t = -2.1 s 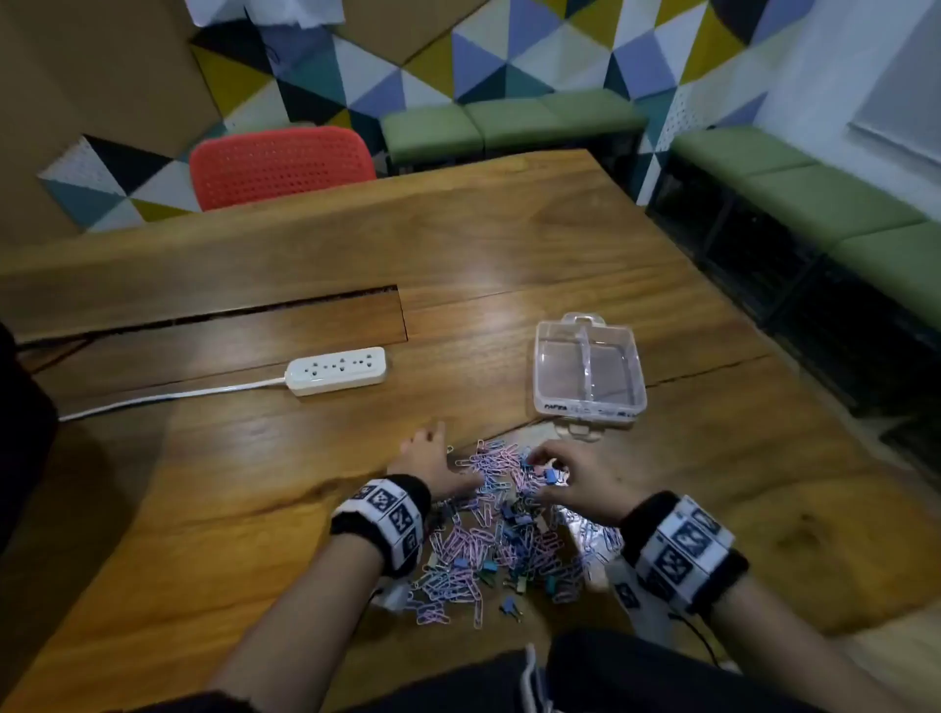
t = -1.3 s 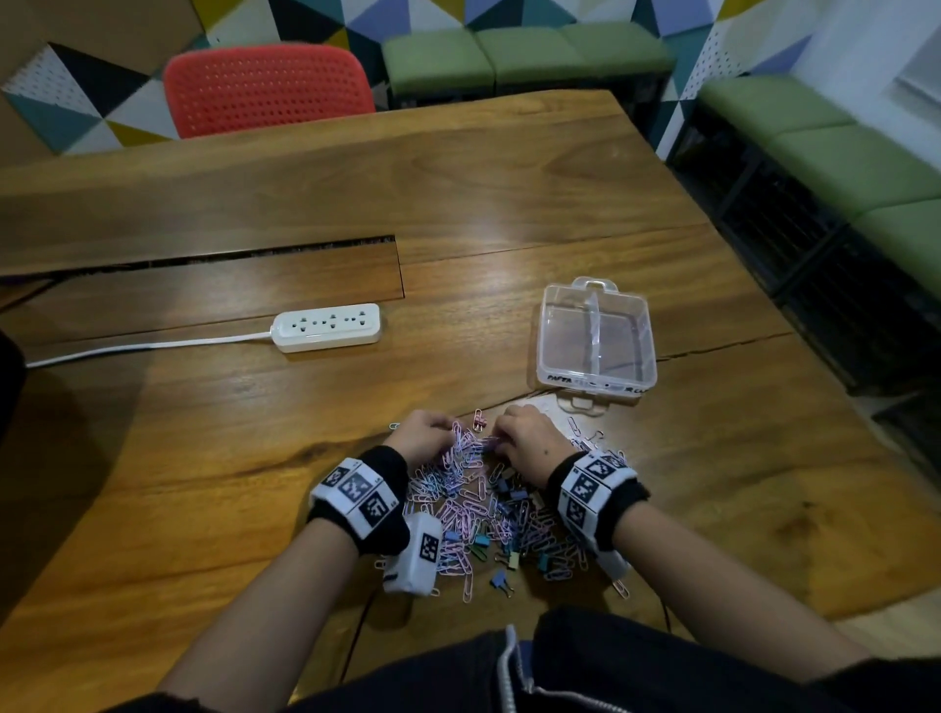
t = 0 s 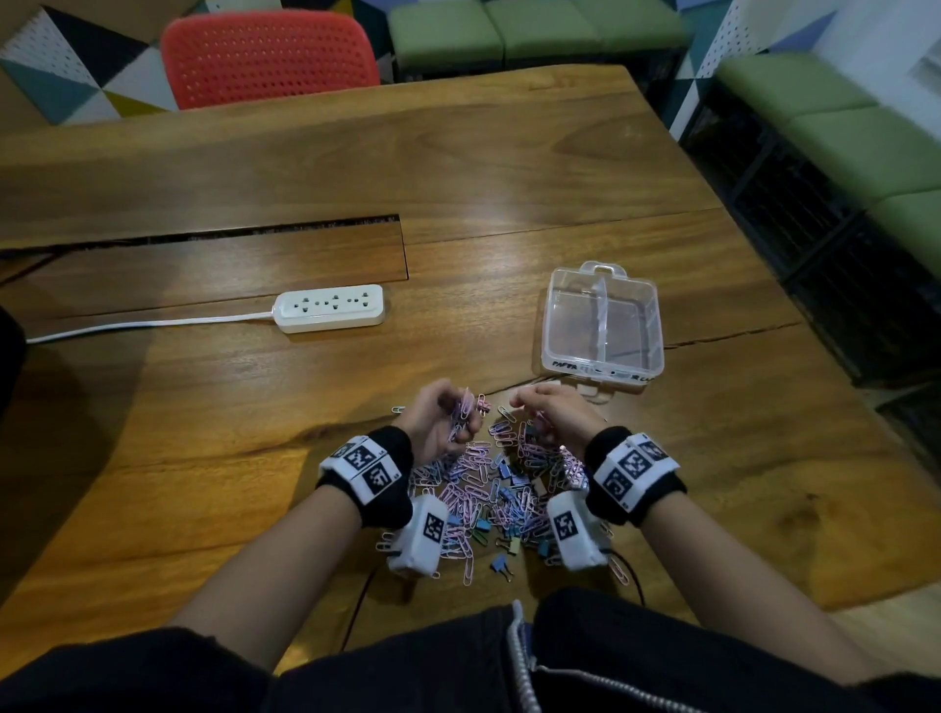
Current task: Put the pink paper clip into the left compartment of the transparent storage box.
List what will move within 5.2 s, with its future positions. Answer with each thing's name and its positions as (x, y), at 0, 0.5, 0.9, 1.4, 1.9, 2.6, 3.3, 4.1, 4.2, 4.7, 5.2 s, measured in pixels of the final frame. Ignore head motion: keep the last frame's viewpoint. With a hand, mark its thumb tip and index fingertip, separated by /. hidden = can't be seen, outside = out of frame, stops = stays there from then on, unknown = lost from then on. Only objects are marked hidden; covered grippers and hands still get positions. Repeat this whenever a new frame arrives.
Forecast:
bunch of pink and blue paper clips: (463, 413) (473, 398) hidden hidden hidden hidden (431, 410) (503, 365) (512, 359) (555, 332) (589, 325)
small bunch of pink paper clips: (535, 416) (549, 404) (560, 394) hidden hidden (572, 403) (575, 375) (579, 343) (598, 320) (584, 321) hidden
left hand: (465, 392)/(469, 408) (471, 377)/(481, 389) (484, 371)/(479, 393) (498, 410)/(473, 420) (486, 406)/(472, 411) (498, 435)/(478, 420) (435, 395)/(437, 409) (477, 448)/(458, 448) (475, 446)/(458, 458) (549, 316)/(556, 328) (572, 331)/(585, 328)
right hand: (519, 391)/(510, 406) (494, 428)/(506, 421) (542, 391)/(543, 395) (525, 380)/(538, 399) (501, 399)/(510, 401) (561, 412)/(547, 394) (465, 466)/(471, 438) (570, 347)/(573, 359) (588, 314)/(583, 321) (582, 313)/(577, 307) (598, 407)/(590, 393)

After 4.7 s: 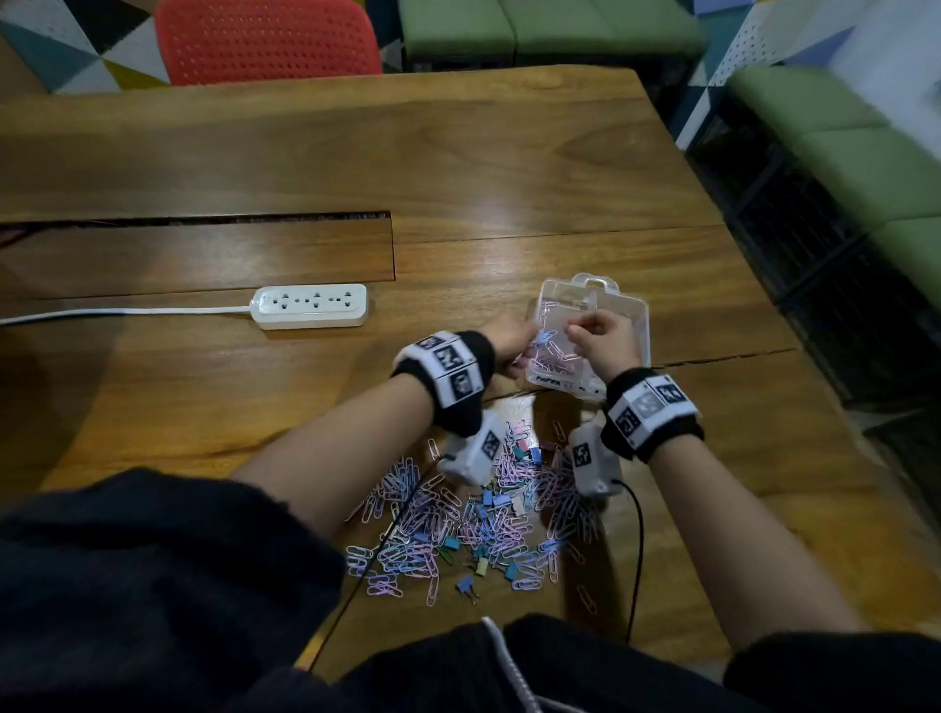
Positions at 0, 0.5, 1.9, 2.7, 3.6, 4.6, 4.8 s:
bunch of pink and blue paper clips: (538, 348) (575, 342) (562, 351) stops
left hand: (534, 330)/(539, 344) (557, 347)/(571, 344) (489, 416)/(498, 434) (512, 448)/(499, 448) (531, 474)/(515, 456) stops
right hand: (569, 328)/(565, 322) (579, 427)/(573, 411) (580, 465)/(586, 476) (560, 473)/(565, 486) (553, 485)/(552, 482) (578, 445)/(588, 478) (557, 457)/(559, 475)

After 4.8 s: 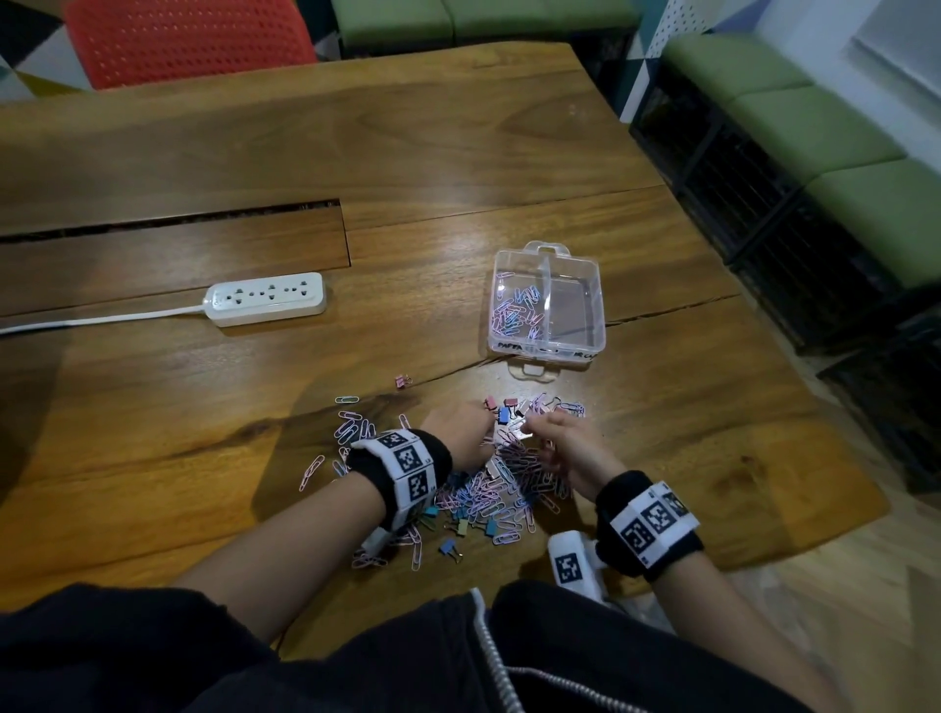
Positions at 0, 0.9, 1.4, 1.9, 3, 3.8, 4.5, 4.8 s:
bunch of pink and blue paper clips: hidden hidden hidden (431, 419) (454, 427) (460, 432) (465, 436) (464, 457)
left hand: (498, 435)/(488, 429) (483, 418)/(442, 420) (474, 436)/(451, 443) (449, 401)/(447, 397) (474, 416)/(465, 416) (498, 491)/(485, 469) (470, 412)/(473, 439) (492, 430)/(488, 450)
right hand: (524, 415)/(527, 431) (502, 455)/(516, 458) (542, 406)/(526, 413) (481, 448)/(493, 449) (531, 436)/(539, 446) (535, 433)/(535, 444) (522, 467)/(549, 477) (518, 492)/(528, 481)

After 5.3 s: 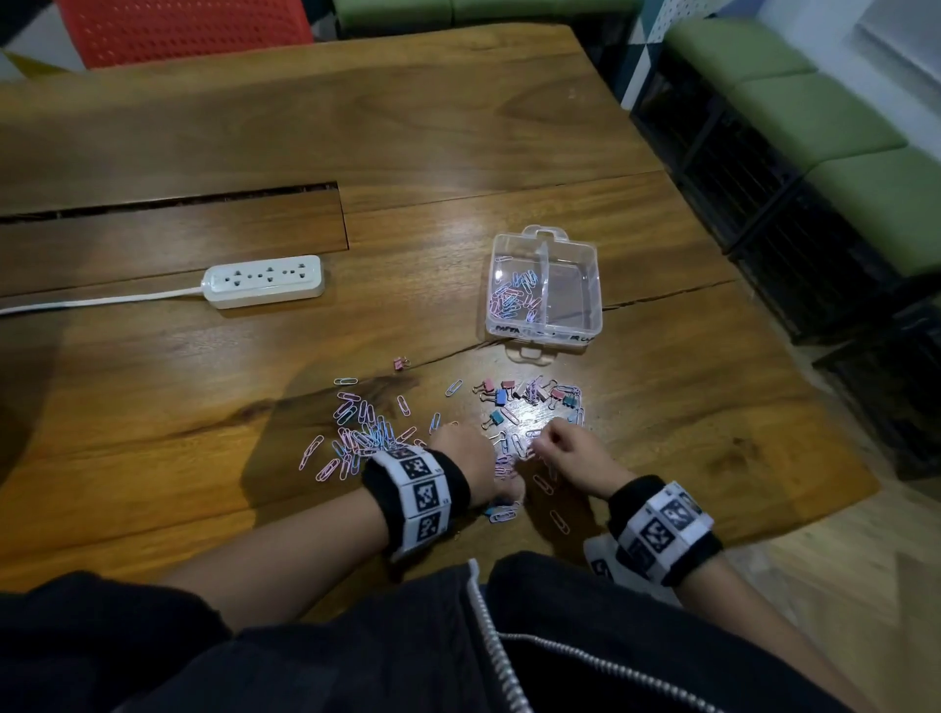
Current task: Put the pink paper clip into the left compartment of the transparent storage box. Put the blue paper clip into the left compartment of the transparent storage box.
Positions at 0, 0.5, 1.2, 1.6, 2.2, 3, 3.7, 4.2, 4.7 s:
small bunch of pink paper clips: hidden (561, 339) (557, 290) hidden hidden hidden hidden hidden hidden
left hand: (523, 492)/(463, 475) (484, 446)/(468, 461) (518, 272)/(523, 289) (518, 291)/(529, 288) (356, 405)/(351, 373) (374, 405)/(384, 411) (397, 458)/(368, 439) (415, 444)/(397, 447) (435, 424)/(421, 442)
right hand: (529, 437)/(540, 451) (551, 319)/(556, 320) (565, 285)/(552, 279) (577, 380)/(576, 375) (559, 420)/(567, 396) (527, 419)/(513, 405) (410, 459)/(424, 444) (448, 427)/(472, 431) (489, 433)/(486, 445)

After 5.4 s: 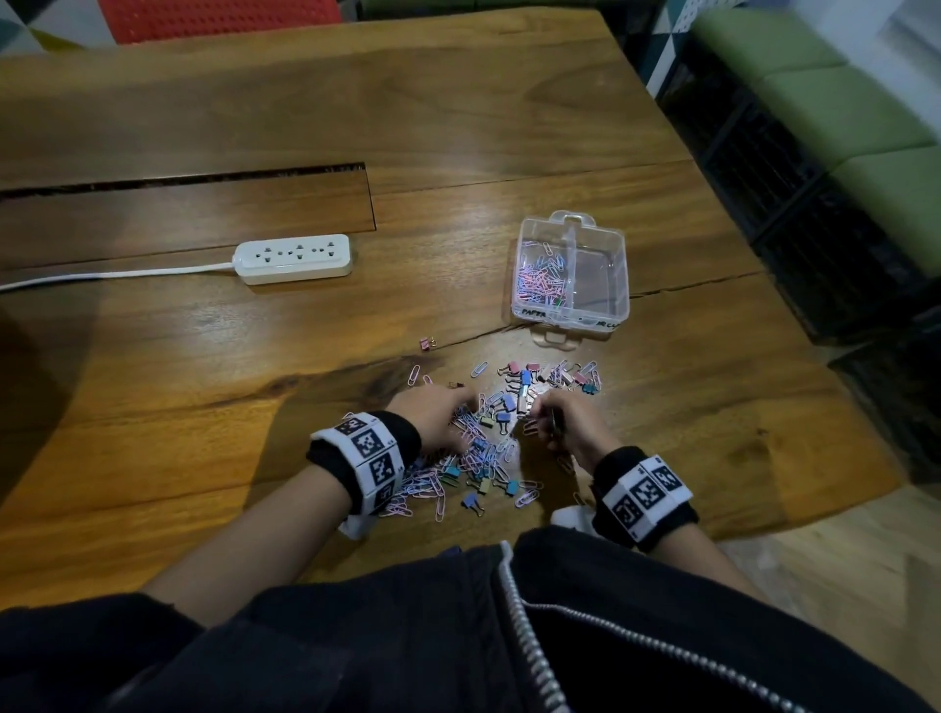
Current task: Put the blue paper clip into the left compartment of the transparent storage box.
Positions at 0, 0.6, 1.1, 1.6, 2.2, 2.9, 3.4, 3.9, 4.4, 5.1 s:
bunch of pink and blue paper clips: hidden (455, 404) hidden hidden (439, 407) (482, 444) (478, 424) (474, 403) hidden hidden
small bunch of pink and blue paper clips: (541, 422) (535, 421) (531, 421) hidden hidden (596, 433) (598, 428) (599, 423) (601, 419) hidden
left hand: (472, 441)/(474, 404) (466, 387)/(456, 409) (460, 398)/(454, 421) (464, 437)/(446, 423) (471, 368)/(455, 399) (498, 466)/(499, 438) (497, 425)/(484, 440) (482, 385)/(489, 392) (556, 437)/(536, 400) (515, 356)/(519, 378)
right hand: (540, 402)/(534, 412) (499, 448)/(501, 437) (528, 428)/(515, 422) (501, 439)/(529, 441) (507, 455)/(502, 440) (584, 398)/(583, 410) (562, 432)/(585, 433) (560, 427)/(565, 434) (597, 419)/(581, 401) (565, 404)/(577, 419)

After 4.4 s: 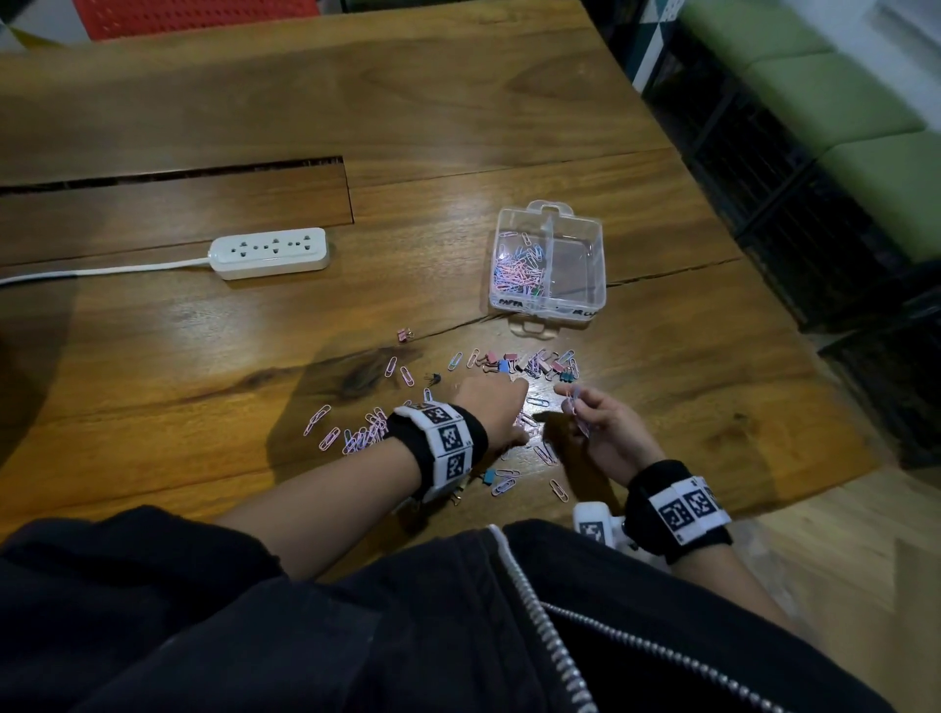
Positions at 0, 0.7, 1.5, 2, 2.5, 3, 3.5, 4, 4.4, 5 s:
bunch of pink and blue paper clips: hidden hidden (457, 366) (511, 254) (516, 261) stops
small bunch of pink and blue paper clips: (575, 406) hidden hidden (578, 325) (536, 250) hidden hidden hidden hidden hidden
left hand: (532, 425)/(513, 390) (489, 345)/(494, 367) (468, 340)/(480, 355) (520, 202)/(536, 238) (448, 302)/(458, 292) (419, 379)/(429, 352) (438, 407)/(454, 368) (443, 401)/(442, 376) (399, 354)/(407, 354) (429, 369)/(414, 376)
right hand: (572, 406)/(555, 388) (541, 392)/(554, 407) (554, 388)/(556, 392) (555, 332)/(556, 339) (533, 242)/(521, 235) (525, 350)/(517, 345) (489, 376)/(477, 360) (477, 368)/(478, 362) (479, 370)/(490, 358) (471, 387)/(460, 387)

